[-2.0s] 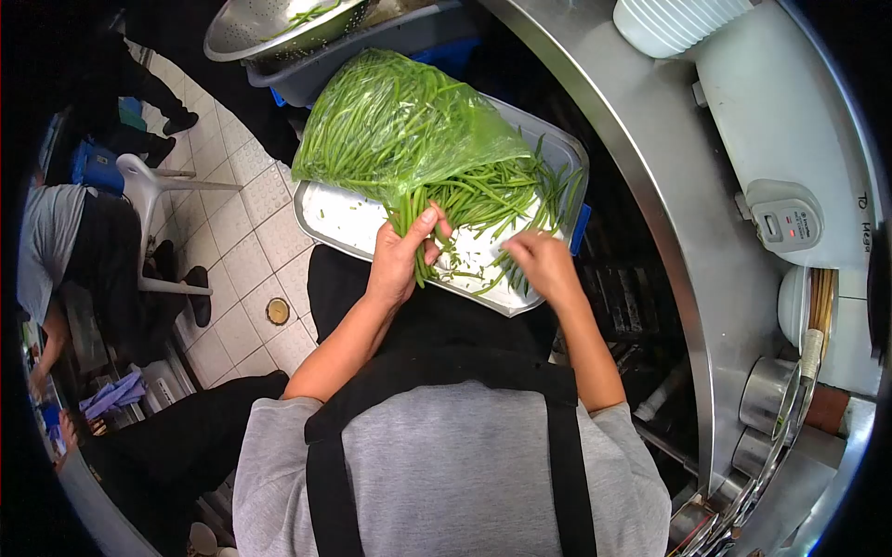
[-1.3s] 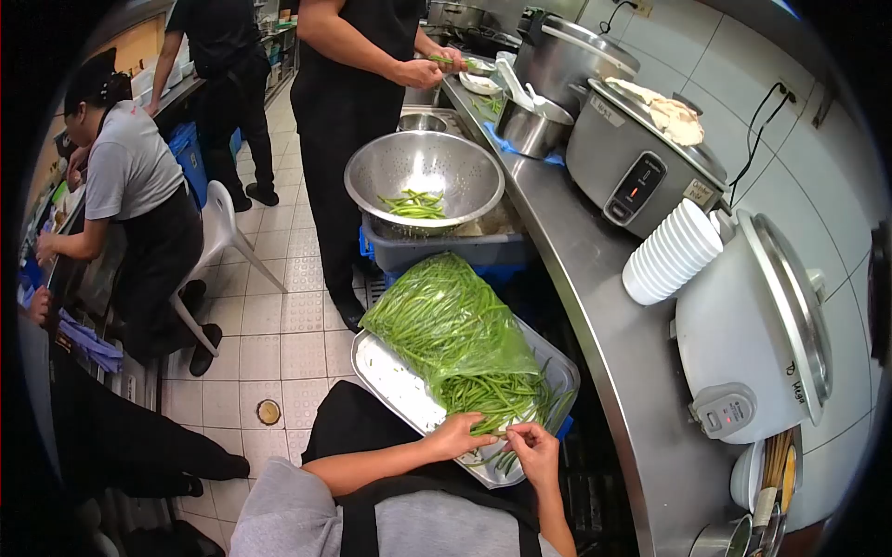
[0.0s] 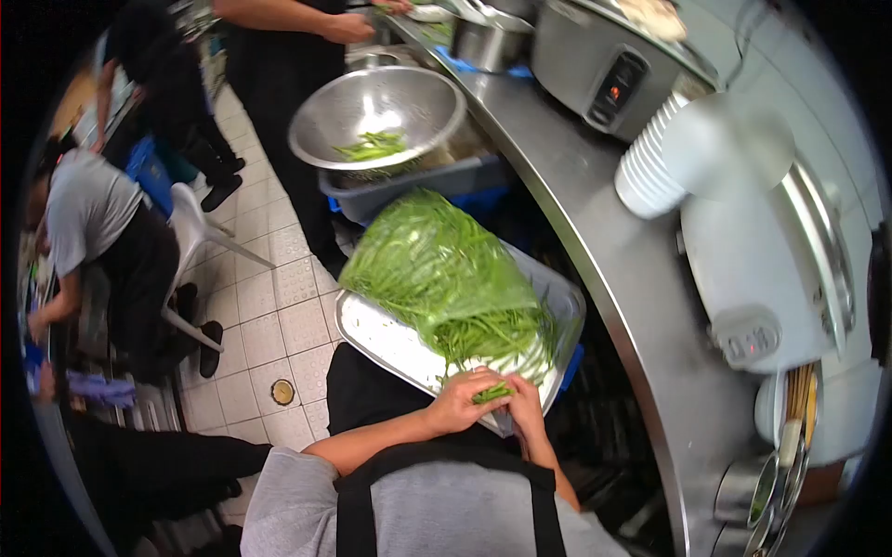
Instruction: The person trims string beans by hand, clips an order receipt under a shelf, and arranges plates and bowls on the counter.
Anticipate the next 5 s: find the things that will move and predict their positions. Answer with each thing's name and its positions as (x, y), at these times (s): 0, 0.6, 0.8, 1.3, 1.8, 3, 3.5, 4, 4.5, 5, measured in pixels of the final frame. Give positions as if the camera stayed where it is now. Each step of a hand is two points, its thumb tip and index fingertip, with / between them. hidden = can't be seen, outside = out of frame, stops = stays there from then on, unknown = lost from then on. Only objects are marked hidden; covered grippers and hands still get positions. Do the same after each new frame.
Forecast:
bunch of green string beans: (489, 394) (406, 126) hidden hidden hidden hidden hidden hidden hidden hidden
small bunch of green string beans: hidden hidden hidden (516, 376) (500, 379) (461, 368) (473, 367) (478, 200) hidden hidden
left hand: (504, 398)/(506, 388) (411, 129)/(412, 91) (468, 214)/(475, 181) (515, 382)/(523, 364) (498, 387)/(494, 386) (452, 348)/(466, 351) (473, 361)/(487, 361) (462, 212)/(482, 197) (481, 354)/(487, 340) (506, 380)/(504, 373)
right hand: (501, 381)/(498, 386) (554, 376)/(555, 374) (560, 348)/(560, 341) (524, 379)/(528, 370) (510, 383)/(510, 377) (489, 372)/(485, 373) (482, 378)/(473, 371) (489, 399)/(489, 397) (526, 382)/(530, 380) (528, 369)/(533, 366)

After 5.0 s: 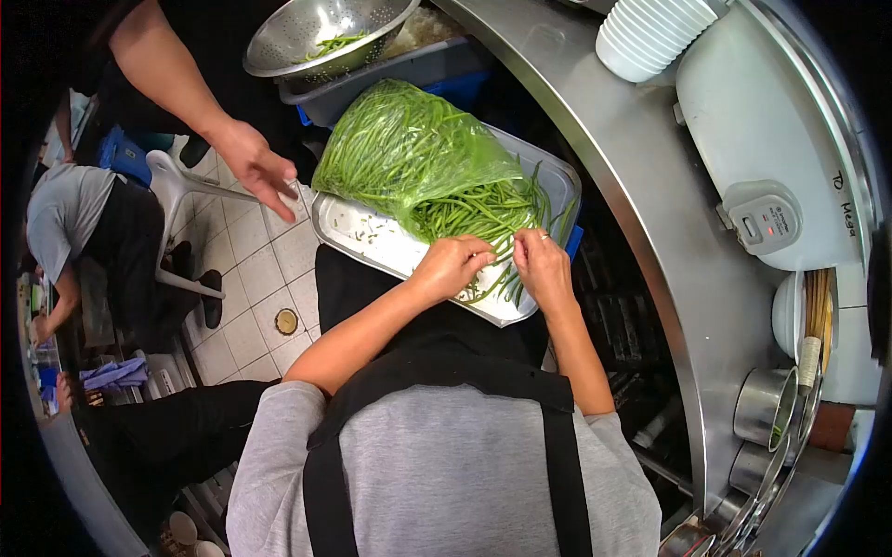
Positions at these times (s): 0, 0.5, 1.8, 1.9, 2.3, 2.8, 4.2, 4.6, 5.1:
bunch of green string beans: (499, 253) (455, 245) (449, 230) (452, 233) (463, 236) (480, 243) (477, 258) (462, 258) (466, 244)
left hand: (492, 258)/(490, 251) (452, 228)/(463, 225) (446, 239)/(448, 232) (449, 241)/(451, 235) (466, 232)/(473, 230) (470, 239)/(478, 234) (481, 270)/(484, 254) (463, 237)/(469, 238) (453, 229)/(461, 225)
right hand: (517, 245)/(522, 242) (461, 254)/(455, 261) (457, 233)/(461, 224) (460, 237)/(464, 229) (490, 248)/(486, 251) (486, 250)/(478, 263) (486, 256)/(489, 249) (485, 266)/(484, 257) (491, 250)/(484, 253)

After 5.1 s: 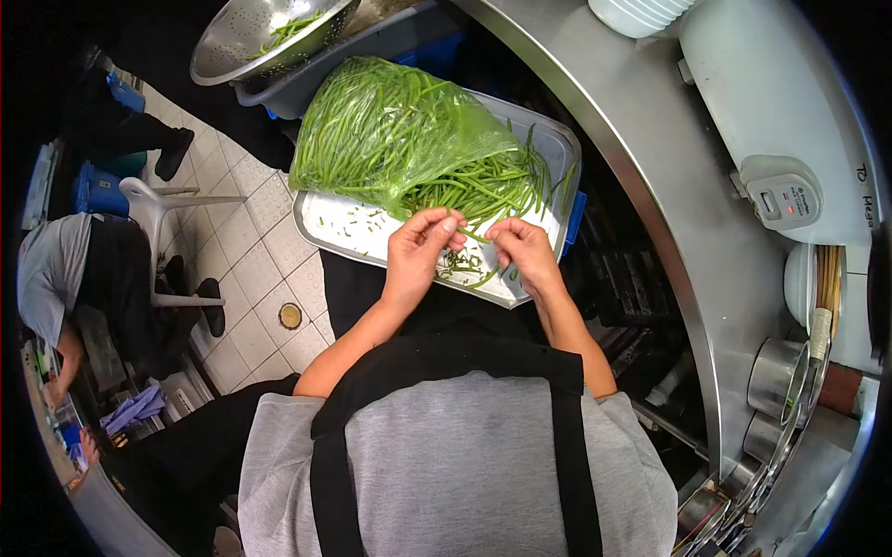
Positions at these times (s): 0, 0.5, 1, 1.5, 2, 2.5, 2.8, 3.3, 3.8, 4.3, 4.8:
bunch of green string beans: (464, 233) (424, 232) (440, 246) (469, 254) (458, 232) (467, 263) (414, 211) (454, 239) (472, 237) (466, 236) (434, 203)
left hand: (449, 222)/(456, 214) (443, 230)/(447, 226) (452, 244)/(459, 237) (474, 257)/(477, 246) (454, 216)/(462, 222) (484, 255)/(486, 248) (421, 209)/(428, 212) (475, 250)/(479, 230) (476, 247)/(472, 235) (473, 247)/(466, 239) (443, 198)/(452, 206)
right hand: (491, 233)/(485, 236) (474, 277)/(475, 273) (478, 266)/(478, 259) (500, 247)/(503, 241) (482, 253)/(480, 256) (519, 227)/(510, 229) (507, 234)/(498, 224) (490, 237)/(489, 228) (503, 232)/(498, 221) (498, 237)/(501, 230) (495, 233)/(496, 236)

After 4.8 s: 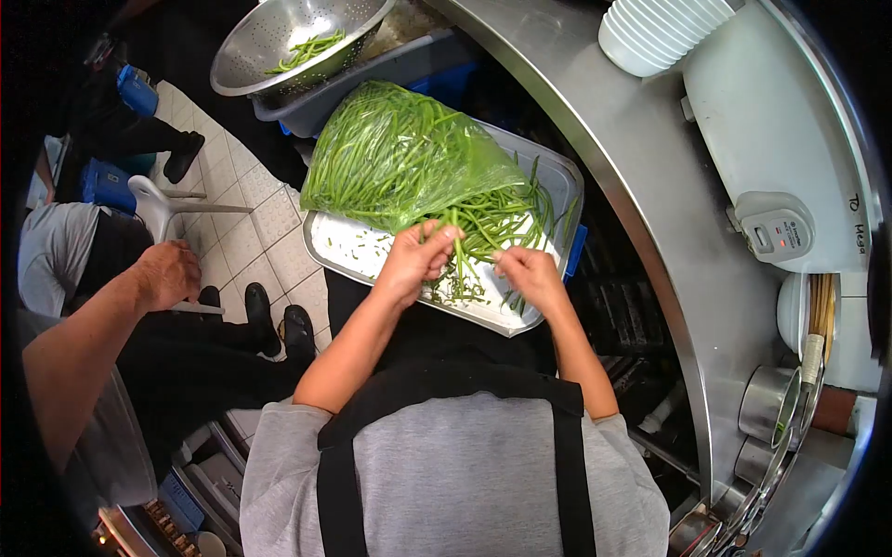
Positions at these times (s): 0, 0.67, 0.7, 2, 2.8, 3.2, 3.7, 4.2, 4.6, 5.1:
bunch of green string beans: (443, 234) (439, 234) (435, 232) (418, 241) (445, 233) (430, 232) (434, 241) (493, 283) (438, 255) (415, 242)
left hand: (452, 230)/(459, 237) (441, 229)/(453, 231) (438, 227)/(450, 229) (435, 237)/(437, 243) (466, 236)/(473, 239) (452, 230)/(459, 233) (460, 240)/(463, 244) (477, 290)/(504, 268) (463, 256)/(464, 242) (442, 243)/(446, 236)
right hand: (499, 264)/(499, 267) (501, 255)/(493, 262) (502, 254)/(492, 261) (526, 252)/(525, 244) (513, 264)/(506, 256) (492, 269)/(485, 272) (519, 260)/(522, 257) (520, 281)/(524, 277) (517, 258)/(516, 252) (504, 266)/(495, 268)

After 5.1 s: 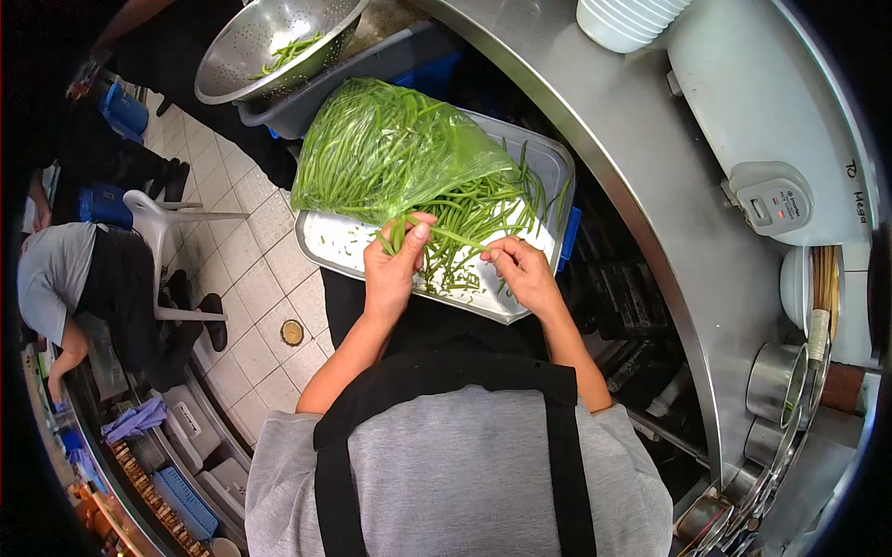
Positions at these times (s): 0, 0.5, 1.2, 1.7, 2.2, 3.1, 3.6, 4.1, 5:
bunch of green string beans: (401, 233) (382, 237) (475, 252) (433, 226) (452, 245) (433, 235) (455, 251) (459, 253) (443, 240)
left hand: (429, 232)/(433, 225) (394, 219)/(406, 220) (488, 259)/(483, 250) (450, 220)/(451, 225) (477, 256)/(470, 243) (454, 230)/(457, 237) (480, 252)/(475, 252) (474, 262)/(471, 255) (467, 245)/(462, 242)
right hand: (496, 252)/(487, 255) (517, 234)/(519, 227) (514, 249)/(516, 245) (486, 272)/(476, 272) (509, 256)/(502, 265) (488, 272)/(476, 267) (498, 260)/(495, 266) (494, 263)/(497, 258) (485, 261)/(480, 266)

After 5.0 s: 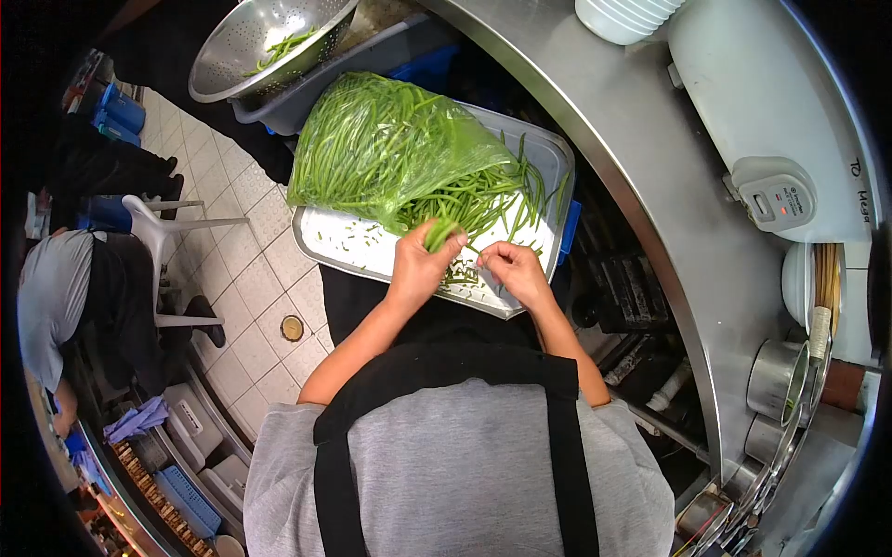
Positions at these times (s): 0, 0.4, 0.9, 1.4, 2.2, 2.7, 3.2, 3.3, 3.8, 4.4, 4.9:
bunch of green string beans: (440, 235) (407, 227) (467, 247) (422, 228) (392, 165) (297, 39) hidden hidden hidden hidden hidden
single green string bean: hidden hidden hidden hidden hidden (512, 264) (469, 255) (477, 255) (479, 253) (465, 235) (427, 229)
left hand: (465, 240)/(460, 237) (430, 224)/(424, 228) (483, 257)/(482, 250) (449, 228)/(451, 235) (409, 174)/(399, 141) (354, 80)/(339, 43) (460, 264)/(466, 246) (477, 268)/(482, 251) (477, 256)/(479, 260) (449, 227)/(459, 225) (438, 231)/(440, 225)
right hand: (483, 256)/(479, 261) (475, 242)/(476, 235) (497, 242)/(496, 239) (477, 262)/(476, 259) (507, 252)/(502, 253) (517, 259)/(515, 252) (485, 262)/(488, 258) (491, 258)/(491, 252) (508, 229)/(502, 231) (499, 247)/(489, 253) (499, 263)/(498, 261)

